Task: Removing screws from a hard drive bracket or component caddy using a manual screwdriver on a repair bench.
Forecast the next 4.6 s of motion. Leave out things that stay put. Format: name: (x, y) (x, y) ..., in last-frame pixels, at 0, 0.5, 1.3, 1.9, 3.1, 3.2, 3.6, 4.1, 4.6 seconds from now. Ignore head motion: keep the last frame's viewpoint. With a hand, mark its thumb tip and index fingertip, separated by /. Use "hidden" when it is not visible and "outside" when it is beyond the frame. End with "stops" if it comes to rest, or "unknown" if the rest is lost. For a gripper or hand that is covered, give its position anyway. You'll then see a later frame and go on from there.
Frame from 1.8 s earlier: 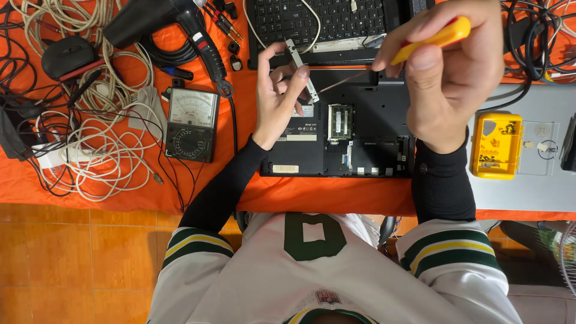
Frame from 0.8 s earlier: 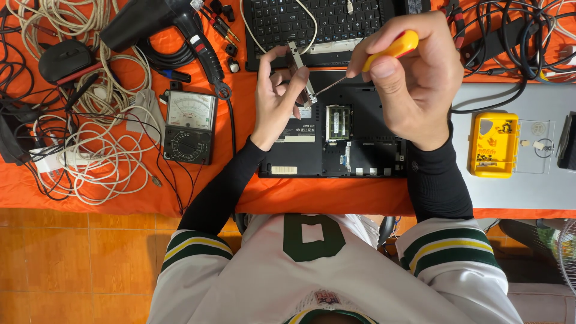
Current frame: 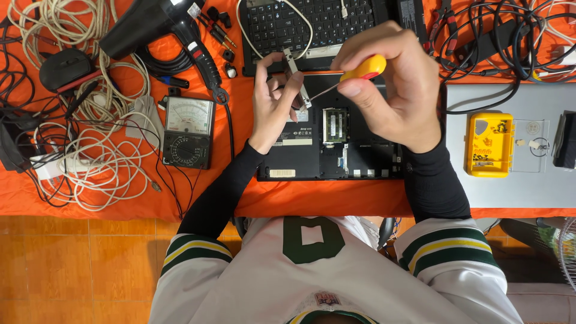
yellow and red screwdriver: (355, 74) (347, 78) (322, 97) (337, 87) (333, 89) (335, 84) (337, 86) (337, 78) (340, 78)
right hand: (338, 83)/(356, 58) (338, 91)/(349, 44) (322, 104)/(333, 82) (340, 92)/(332, 65) (326, 100)/(327, 67) (333, 90)/(329, 60) (328, 99)/(337, 71) (334, 80)/(331, 55) (343, 81)/(336, 57)

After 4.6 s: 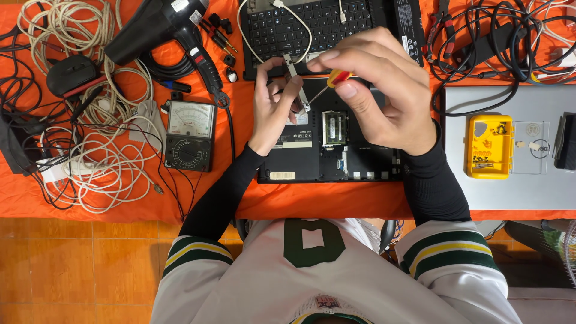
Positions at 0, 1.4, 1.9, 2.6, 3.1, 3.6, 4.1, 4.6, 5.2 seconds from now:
yellow and red screwdriver: (334, 80) (333, 87) (334, 89) (335, 84) (336, 80) (332, 88) (334, 87) (363, 74) (352, 54)
hard drive in metal caddy: (294, 83) (294, 83) (295, 83) (295, 83) (294, 83) (295, 84) (293, 83) (290, 81) (284, 75)
left hand: (297, 81)/(282, 62) (298, 81)/(283, 62) (297, 81)/(283, 62) (297, 80)/(284, 62) (297, 81)/(284, 62) (297, 82)/(283, 63) (295, 81)/(281, 63) (292, 79)/(279, 57) (304, 93)/(259, 55)
right hand: (337, 83)/(330, 60) (321, 103)/(330, 75) (323, 99)/(332, 75) (327, 98)/(331, 65) (339, 79)/(334, 63) (321, 102)/(329, 75) (320, 99)/(328, 71) (365, 77)/(376, 52) (313, 67)/(322, 33)

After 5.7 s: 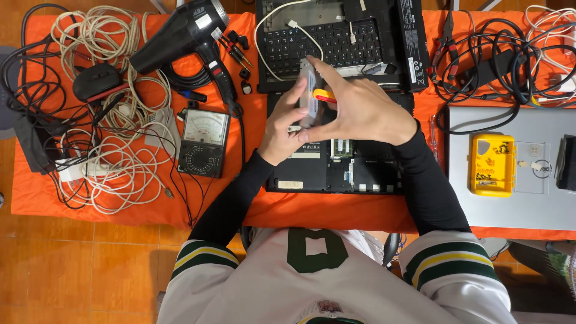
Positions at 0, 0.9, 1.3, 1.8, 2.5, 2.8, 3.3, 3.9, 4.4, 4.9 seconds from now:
yellow and red screwdriver: (324, 96) (318, 92) (314, 89) (313, 91) (313, 92) (313, 93) (319, 90) (457, 25) (514, 85) (529, 169)
hard drive in metal caddy: (308, 93) (304, 100) (303, 101) (301, 105) (301, 106) (301, 106) (300, 103) (294, 105) (290, 107) (288, 106)
left hand: (315, 124)/(306, 110) (301, 105)/(316, 87) (304, 105)/(311, 88) (305, 106)/(307, 83) (304, 109)/(306, 83) (304, 110)/(305, 83) (305, 105)/(290, 66) (297, 102)/(287, 72) (290, 103)/(286, 77) (288, 102)/(283, 75)
right hand: (304, 142)/(314, 56) (313, 131)/(307, 60) (311, 134)/(301, 58) (312, 133)/(298, 68) (310, 133)/(297, 69) (312, 134)/(296, 69) (309, 143)/(305, 61) (438, 38)/(445, 43) (563, 89)/(541, 87) (564, 208)/(537, 212)

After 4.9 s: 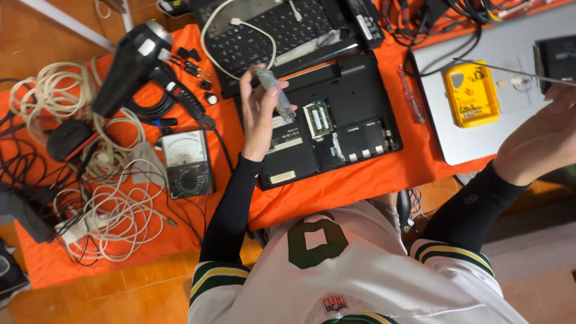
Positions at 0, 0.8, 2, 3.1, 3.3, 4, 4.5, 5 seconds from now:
yellow and red screwdriver: (540, 77) (341, 151) outside (572, 97) (575, 99) (575, 100) (575, 100) (534, 70)
hard drive in metal caddy: (275, 94) (276, 92) (293, 91) (294, 93) (292, 95) stops
left hand: (273, 89)/(260, 64) (272, 87)/(260, 65) (290, 83)/(276, 66) (295, 87)/(278, 69) (293, 88)/(276, 70) (293, 90)/(278, 71) stops
right hand: outside/(560, 119) (326, 160)/(325, 158) outside outside outside outside outside outside

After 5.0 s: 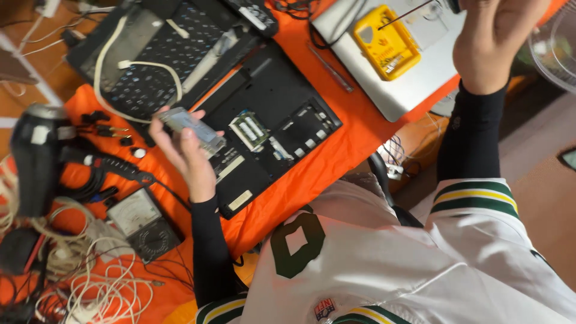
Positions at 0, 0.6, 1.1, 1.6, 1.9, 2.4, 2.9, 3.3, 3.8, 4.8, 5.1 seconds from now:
yellow and red screwdriver: (416, 10) outside outside outside outside outside (206, 0) (207, 0) outside (192, 30) (191, 39)
hard drive in metal caddy: (192, 131) (198, 129) (200, 131) (201, 134) (200, 136) (201, 134) (201, 134) (201, 133) (202, 132) (210, 134) (212, 133)
left hand: (185, 129)/(162, 108) (199, 129)/(172, 110) (201, 130)/(176, 112) (202, 133)/(177, 114) (198, 132)/(178, 115) (199, 132)/(180, 114) (200, 132)/(181, 114) (201, 130)/(180, 114) (204, 130)/(180, 115) (212, 131)/(184, 117) (214, 132)/(186, 116)
right hand: outside outside outside outside outside outside outside outside outside (194, 10)/outside (191, 29)/(208, 2)

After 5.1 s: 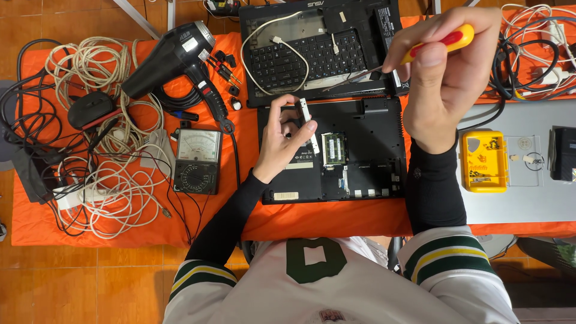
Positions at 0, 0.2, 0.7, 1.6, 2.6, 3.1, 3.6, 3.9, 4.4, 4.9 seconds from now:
yellow and red screwdriver: (410, 56) (403, 58) (373, 72) (364, 75) (359, 79) (357, 80) (353, 80) (353, 79) (342, 78) (339, 76)
right hand: (430, 51)/(439, 43) (420, 53)/(430, 45) (386, 67)/(395, 58) (371, 70)/(383, 63) (364, 76)/(377, 68) (362, 80)/(375, 66) (356, 79)/(371, 67) (353, 80)/(369, 67) (350, 77)/(348, 49) (342, 74)/(340, 44)

